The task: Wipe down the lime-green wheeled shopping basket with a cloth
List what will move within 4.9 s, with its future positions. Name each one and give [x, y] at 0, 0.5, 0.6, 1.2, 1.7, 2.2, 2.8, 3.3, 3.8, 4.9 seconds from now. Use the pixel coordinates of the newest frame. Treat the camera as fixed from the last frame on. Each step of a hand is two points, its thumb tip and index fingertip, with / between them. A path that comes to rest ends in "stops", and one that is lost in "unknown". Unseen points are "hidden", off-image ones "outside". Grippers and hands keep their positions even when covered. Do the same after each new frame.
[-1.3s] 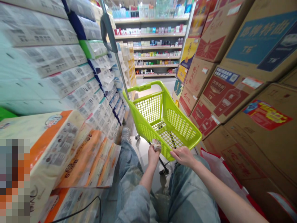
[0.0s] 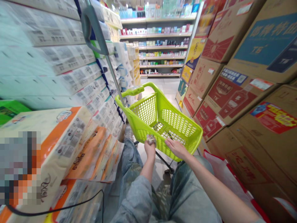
crumpled off-white cloth: [151, 140] [155, 142] [158, 145] [156, 146] [153, 142] [149, 137] [148, 146] [153, 139] [153, 140] [151, 134]
left hand: [152, 142]/[152, 139] [157, 144]/[157, 141] [159, 145]/[158, 142] [157, 147]/[156, 145] [153, 144]/[153, 143] [147, 138]/[149, 133] [147, 149]/[147, 145] [155, 139]/[153, 137] [154, 141]/[153, 138] [154, 135]/[153, 133]

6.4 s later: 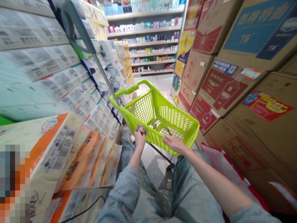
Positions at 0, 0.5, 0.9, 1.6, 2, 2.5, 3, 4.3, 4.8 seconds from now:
crumpled off-white cloth: [142, 130] [154, 135] [152, 130] [132, 121] [138, 126] [143, 127] [147, 129] [149, 132] [154, 131]
left hand: [143, 131]/[144, 128] [153, 138]/[153, 131] [149, 133]/[151, 125] [132, 122]/[132, 118] [136, 126]/[139, 123] [140, 128]/[141, 127] [144, 132]/[143, 124] [129, 129]/[130, 129] [133, 125]/[134, 126]
right hand: [163, 138]/[163, 140] [165, 137]/[166, 141] [166, 138]/[167, 143] [170, 137]/[172, 142] [177, 134]/[177, 138] [176, 130]/[173, 124] [144, 132]/[141, 127] [148, 134]/[145, 128] [154, 131]/[150, 126]

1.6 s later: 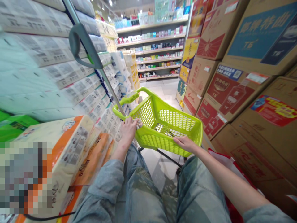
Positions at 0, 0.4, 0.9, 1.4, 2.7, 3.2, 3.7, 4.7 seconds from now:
lime-green wheeled shopping basket: [158, 122] [159, 123] [159, 124] [159, 123] [160, 125] [161, 123] [161, 123] [164, 118]
crumpled off-white cloth: [138, 123] [143, 128] [148, 129] [151, 131] [154, 135] [159, 134] [159, 133] [151, 128]
left hand: [137, 124]/[138, 121] [142, 128]/[144, 126] [145, 130]/[146, 129] [148, 134]/[148, 127] [135, 130]/[136, 130] [139, 127]/[140, 128] [139, 128]/[141, 128] [134, 120]/[136, 120]
right hand: [174, 140]/[176, 146] [181, 138]/[181, 141] [180, 133]/[177, 128] [149, 134]/[146, 129] [152, 136]/[149, 130] [158, 133]/[154, 128] [162, 137]/[158, 128] [150, 127]/[150, 118]

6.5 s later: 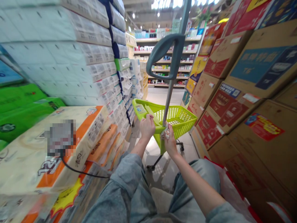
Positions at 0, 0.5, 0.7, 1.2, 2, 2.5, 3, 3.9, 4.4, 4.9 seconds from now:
lime-green wheeled shopping basket: [165, 121] [163, 121] [162, 120] [161, 117] [157, 115] [154, 116] [154, 115] [153, 116] [158, 117] [160, 117]
crumpled off-white cloth: [165, 134] [167, 135] [166, 138] [162, 148] [169, 133] [174, 129] [168, 129] [161, 123] [171, 123] [172, 123]
left hand: [151, 118]/[153, 118] [154, 120]/[155, 119] [154, 120]/[155, 120] [155, 120]/[156, 120] [159, 121]/[160, 122] [167, 125]/[168, 124] [158, 125]/[156, 124] [155, 129]/[155, 131] [156, 127]/[156, 124] [147, 117]/[145, 122]
right hand: [166, 135]/[169, 125] [162, 137]/[170, 130] [163, 138]/[167, 133] [162, 145]/[162, 147] [165, 135]/[165, 133] [172, 132]/[171, 125] [168, 125]/[165, 126] [160, 121]/[161, 126] [169, 120]/[171, 125] [172, 120]/[173, 123]

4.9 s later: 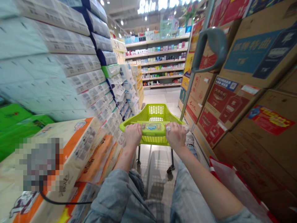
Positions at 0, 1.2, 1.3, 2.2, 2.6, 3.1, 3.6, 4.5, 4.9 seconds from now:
crumpled off-white cloth: [169, 128] [161, 124] [161, 124] [151, 124] [158, 126] [184, 127] [163, 126] [174, 123] [163, 123]
left hand: [140, 124]/[140, 130] [144, 125]/[142, 130] [144, 125]/[142, 130] [143, 125]/[141, 130] [144, 125]/[141, 130] [145, 125]/[142, 131] [147, 125]/[144, 130] [142, 126]/[140, 132] [144, 126]/[142, 132]
right hand: [168, 125]/[169, 127] [157, 126]/[158, 115] [157, 125]/[159, 117] [148, 124]/[150, 125] [148, 134]/[149, 125] [181, 134]/[180, 127] [152, 134]/[152, 126] [172, 118]/[173, 119] [151, 126]/[152, 124]

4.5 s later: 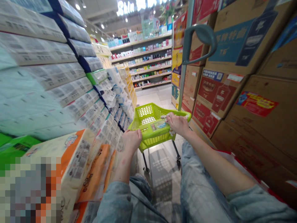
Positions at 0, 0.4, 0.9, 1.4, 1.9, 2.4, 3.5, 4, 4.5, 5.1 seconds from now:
lime-green wheeled shopping basket: [154, 123] [153, 121] [156, 124] [157, 123] [157, 124] [157, 123] [150, 123] [150, 123] [149, 124] [148, 126]
crumpled off-white cloth: [170, 121] [160, 123] [163, 127] [177, 118] [170, 123] [175, 116] [158, 130] [158, 132] [167, 127] [172, 125]
left hand: [139, 130]/[138, 136] [141, 130]/[140, 136] [141, 131]/[141, 137] [143, 130]/[143, 136] [145, 131]/[144, 137] [150, 129]/[149, 127] [136, 131]/[140, 123] [144, 130]/[146, 122] [148, 129]/[148, 121] [152, 130]/[154, 128]
right hand: [167, 117]/[169, 118] [148, 129]/[149, 126] [154, 121]/[157, 125] [180, 121]/[178, 116] [171, 131]/[170, 123] [176, 124]/[175, 116] [158, 130]/[156, 129] [157, 140]/[151, 137] [171, 135]/[167, 132] [175, 135]/[172, 131]

